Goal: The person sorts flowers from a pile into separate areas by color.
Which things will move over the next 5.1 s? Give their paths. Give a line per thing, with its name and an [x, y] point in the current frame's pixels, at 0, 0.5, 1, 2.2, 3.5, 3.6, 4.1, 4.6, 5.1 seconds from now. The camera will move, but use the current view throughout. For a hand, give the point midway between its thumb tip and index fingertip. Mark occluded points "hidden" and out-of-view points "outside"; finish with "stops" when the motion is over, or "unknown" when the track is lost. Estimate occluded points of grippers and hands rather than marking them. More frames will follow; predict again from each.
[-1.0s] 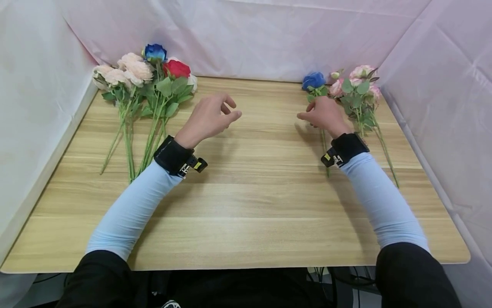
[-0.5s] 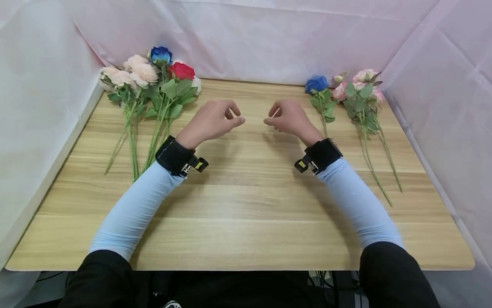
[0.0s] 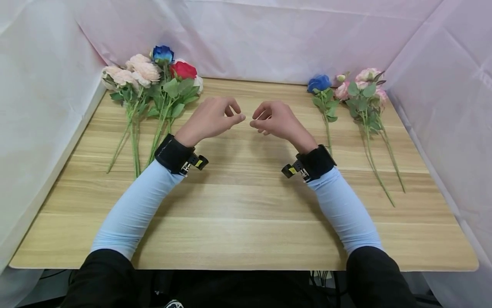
red rose: [174, 97] [174, 97] [174, 97] [174, 97] [172, 82] [171, 81] [163, 79] [164, 75] [162, 66]
left hand: [241, 115] [245, 117] [235, 113] [166, 106] [164, 90] [162, 90] [155, 95] [159, 90] [161, 75]
right hand: [252, 122] [256, 123] [256, 125] [255, 128] [253, 131] stops

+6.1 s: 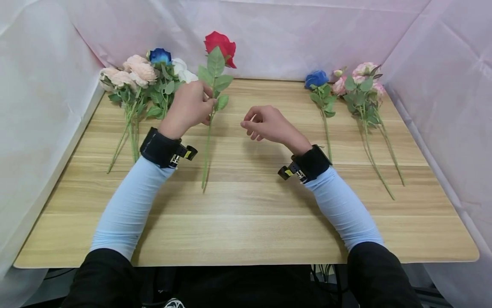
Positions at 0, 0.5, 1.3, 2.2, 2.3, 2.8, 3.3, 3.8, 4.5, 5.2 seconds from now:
red rose: [214, 92] [231, 96] [238, 94] [241, 92] [245, 92] [271, 95] [291, 103] [295, 108] stops
left hand: [213, 100] [232, 101] [239, 102] [241, 102] [241, 102] [235, 103] [231, 104] [233, 106] [234, 108] [237, 112]
right hand: [242, 125] [234, 122] [236, 123] [238, 119] [242, 117] [268, 110] [290, 112] [295, 116] [296, 107] [261, 117]

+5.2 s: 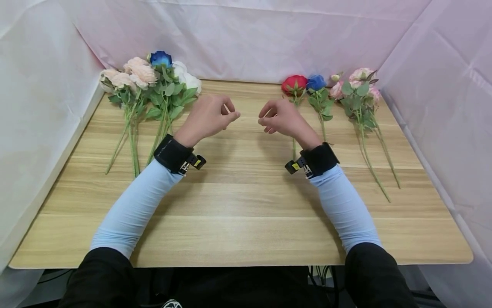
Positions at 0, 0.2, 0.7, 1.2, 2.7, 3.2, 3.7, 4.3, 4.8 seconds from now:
two-tone blue rose: [161, 94] [161, 94] [161, 94] [157, 94] [148, 70] [155, 71] [193, 86] [237, 95] [248, 98]
left hand: [236, 114] [233, 114] [183, 104] [161, 115] [139, 95] [148, 93] [192, 97] [230, 112] [240, 118]
right hand: [260, 119] [258, 124] [257, 125] [257, 125] [256, 127] [255, 128] [254, 125] [243, 112] [244, 109]

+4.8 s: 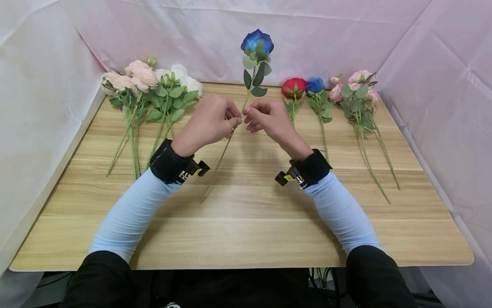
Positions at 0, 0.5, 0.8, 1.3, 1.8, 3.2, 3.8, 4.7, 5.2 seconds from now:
two-tone blue rose: [248, 99] [251, 102] [250, 102] [261, 104] [312, 102] [317, 108] stops
right hand: [244, 111] [244, 112] [244, 113] [256, 107] [309, 109] [319, 117] [306, 111] [250, 112] [250, 115]

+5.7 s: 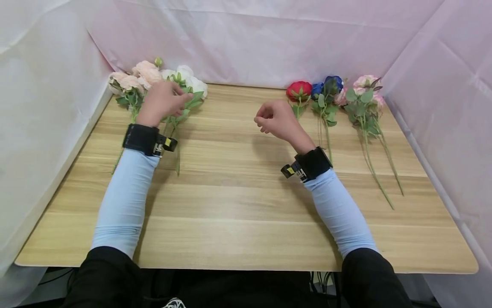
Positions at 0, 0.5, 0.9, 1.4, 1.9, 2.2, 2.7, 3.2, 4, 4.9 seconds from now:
pale peach flower stem with green bud: [141, 96] [141, 96] [142, 99] [138, 95] [136, 89] [135, 86] [132, 75] [129, 66] [204, 87] [251, 102]
left hand: [189, 96] [133, 105] [131, 114] [121, 102] [118, 99] [114, 97] [110, 88] [112, 76] [184, 99] [239, 115]
right hand: [255, 119] [256, 119] [255, 120] [255, 120] [255, 120] [254, 121] [255, 121] [254, 123] [251, 124] [244, 115]

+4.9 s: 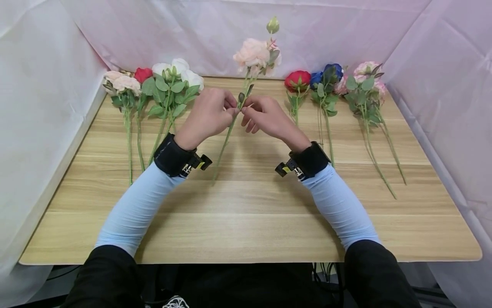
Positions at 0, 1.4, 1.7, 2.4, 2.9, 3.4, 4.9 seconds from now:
pale peach flower stem with green bud: [245, 94] [261, 95] [268, 99] [271, 106] stops
left hand: [235, 108] [239, 113] [236, 112] [234, 112] [234, 112] [233, 112] [188, 98]
right hand: [240, 108] [257, 105] [268, 106] [275, 111] [275, 109] [261, 104] [258, 108]

